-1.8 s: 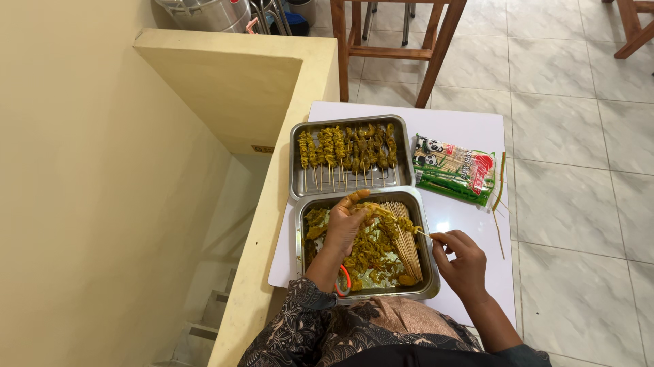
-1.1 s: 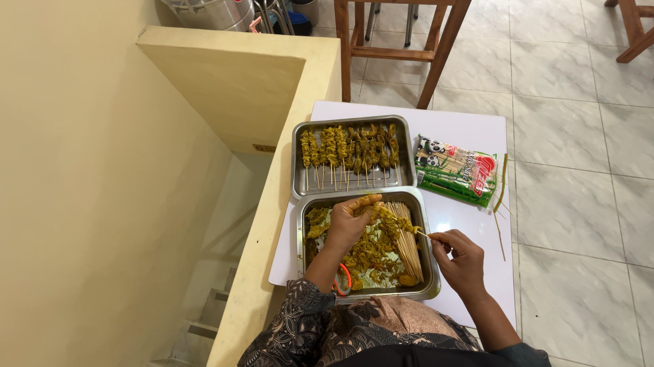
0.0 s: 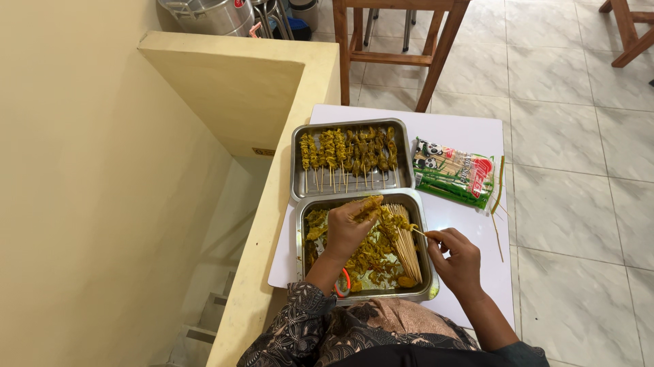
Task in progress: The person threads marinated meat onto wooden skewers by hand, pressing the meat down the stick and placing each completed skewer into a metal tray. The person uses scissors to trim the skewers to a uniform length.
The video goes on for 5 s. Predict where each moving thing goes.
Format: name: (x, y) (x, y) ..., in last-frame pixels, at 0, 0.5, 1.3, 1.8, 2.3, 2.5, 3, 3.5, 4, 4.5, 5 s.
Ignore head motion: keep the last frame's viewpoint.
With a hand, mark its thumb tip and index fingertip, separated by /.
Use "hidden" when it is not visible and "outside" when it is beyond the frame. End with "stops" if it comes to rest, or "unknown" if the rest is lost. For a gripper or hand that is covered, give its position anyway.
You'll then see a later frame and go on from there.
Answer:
wooden skewer with marinated meat: (396, 219) (392, 211) (409, 221) (402, 223) (383, 236) (382, 237) (381, 236) (384, 234) stops
left hand: (377, 213)/(376, 200) (381, 216)/(383, 205) (363, 243)/(357, 238) (356, 227)/(360, 212) (352, 225)/(353, 214) (351, 222)/(352, 216) (356, 224)/(357, 217) (347, 227)/(347, 217) (357, 218)/(358, 212) (355, 224)/(361, 214) (354, 219)/(355, 211)
right hand: (430, 240)/(427, 233) (423, 233)/(421, 227) (438, 242)/(436, 235) (435, 244)/(432, 238) (417, 252)/(415, 247) (413, 254)/(411, 250) (409, 251)/(407, 247) (414, 251)/(413, 246) stops

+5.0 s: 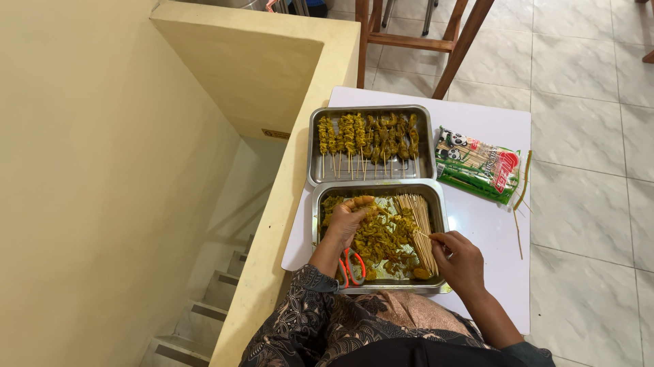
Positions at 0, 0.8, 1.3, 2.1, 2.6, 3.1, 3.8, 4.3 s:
left hand: (370, 208)/(371, 200) (370, 208)/(370, 203) (381, 215)/(380, 209) (375, 222)/(384, 210) (372, 217)/(380, 206) (367, 211)/(370, 197) (377, 217)/(378, 198) (376, 216)/(380, 197)

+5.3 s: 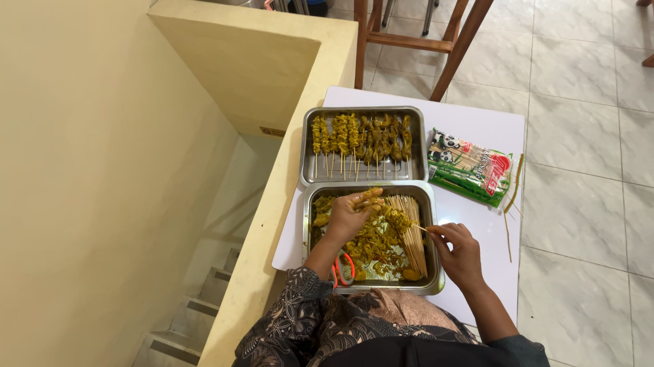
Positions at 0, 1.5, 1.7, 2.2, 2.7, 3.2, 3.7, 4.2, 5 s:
wooden skewer with marinated meat: (396, 216) (402, 181) (402, 181) (405, 207) (432, 215) (432, 221) (414, 225) (401, 234) (398, 247)
left hand: (377, 207)/(379, 190) (405, 179)/(402, 164) (409, 182)/(400, 160) (395, 198)/(397, 192) (360, 221)/(362, 215) (357, 226)/(355, 218) (354, 215)/(355, 210) (359, 223)/(356, 204) (361, 231)/(362, 214)
right hand: (432, 235)/(430, 228) (425, 211)/(422, 200) (427, 210)/(423, 200) (431, 233)/(428, 223) (456, 240)/(453, 231) (456, 245)/(452, 237) (435, 248)/(431, 239) (429, 251)/(426, 244) (429, 265)/(426, 261)

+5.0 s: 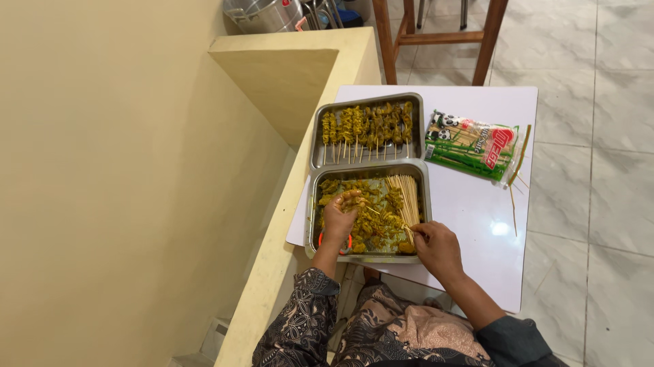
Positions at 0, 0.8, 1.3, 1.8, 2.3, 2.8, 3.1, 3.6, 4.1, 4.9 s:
marinated meat piece: (354, 202) (349, 199) (350, 201) (352, 204) (357, 205) (360, 207) (363, 208) (360, 207) (366, 206) (369, 206)

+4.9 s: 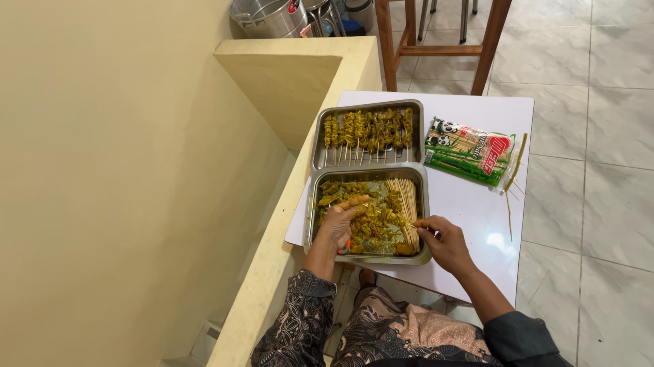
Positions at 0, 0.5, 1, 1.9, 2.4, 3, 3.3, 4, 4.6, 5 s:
wooden skewer with marinated meat: (389, 216) (394, 215) (395, 210) (400, 210) (398, 205) (407, 205) (410, 212) (399, 216) stops
left hand: (364, 206)/(366, 199) (362, 206)/(363, 190) (361, 199)/(366, 188) (372, 202)/(373, 190) (370, 199)/(372, 184) (363, 206)/(356, 199) (356, 210)/(356, 209) (367, 210)/(365, 203) (367, 205)/(368, 201) (370, 208)/(372, 199)
right hand: (420, 230)/(415, 225) (426, 227)/(422, 222) (425, 226)/(421, 220) (430, 223)/(427, 219) (426, 224)/(424, 218) (438, 229)/(436, 222) (440, 235)/(438, 229) (429, 231)/(427, 225) (429, 226)/(425, 224) (432, 224)/(428, 222)

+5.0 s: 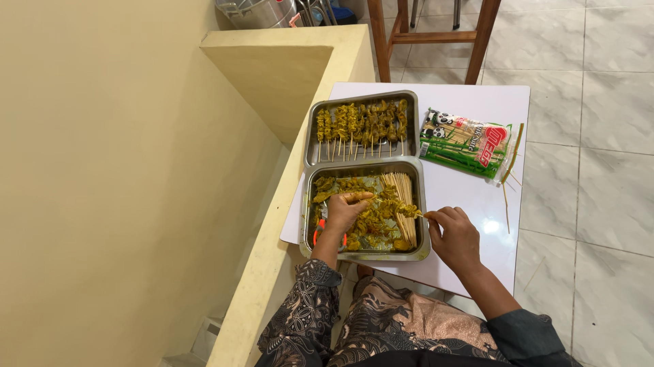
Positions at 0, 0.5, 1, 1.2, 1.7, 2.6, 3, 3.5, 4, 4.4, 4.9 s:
left hand: (367, 203)/(369, 194) (367, 207)/(376, 197) (372, 202)/(377, 193) (371, 202)/(375, 191) (374, 201)/(375, 186) (368, 200)/(370, 191) (367, 203)/(367, 194) (367, 200)/(368, 195) (359, 197)/(360, 193) (357, 202)/(360, 202) (353, 200)/(356, 198)
right hand: (431, 219)/(427, 217) (436, 216)/(432, 214) (431, 224)/(427, 219) (430, 224)/(426, 220) (434, 221)/(431, 218) (429, 223)/(425, 218) (427, 222)/(423, 217) (424, 218)/(422, 216) (436, 214)/(434, 211) (443, 225)/(441, 221) (441, 222)/(439, 218)

